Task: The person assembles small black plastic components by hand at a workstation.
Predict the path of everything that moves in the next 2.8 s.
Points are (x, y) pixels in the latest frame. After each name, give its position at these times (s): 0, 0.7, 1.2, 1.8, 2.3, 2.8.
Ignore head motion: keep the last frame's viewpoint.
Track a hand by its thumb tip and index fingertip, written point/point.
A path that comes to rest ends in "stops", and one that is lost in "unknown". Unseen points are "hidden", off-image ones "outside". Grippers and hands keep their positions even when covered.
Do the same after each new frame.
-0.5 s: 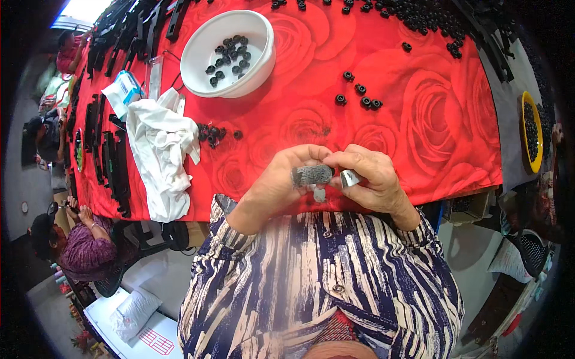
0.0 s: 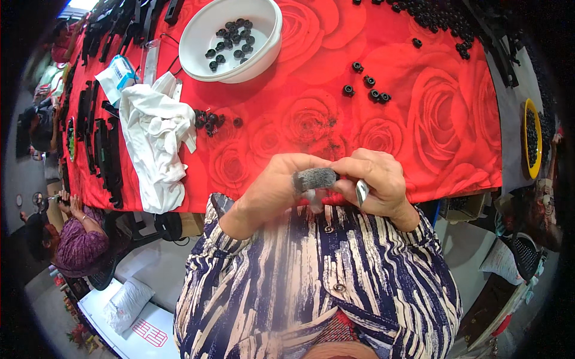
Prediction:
metal trimming blade: (361, 192) (372, 205) (356, 169) (350, 166) (348, 167) (345, 163)
left hand: (328, 174)/(335, 172) (333, 186)/(342, 174) (334, 187)/(343, 172) (332, 184)/(342, 172) (331, 181)/(342, 170) (328, 175)/(340, 165)
right hand: (332, 186)/(333, 165) (344, 197)/(350, 171) (357, 178)/(356, 153) (350, 172)/(351, 158) (350, 172)/(348, 158) (348, 170)/(345, 156)

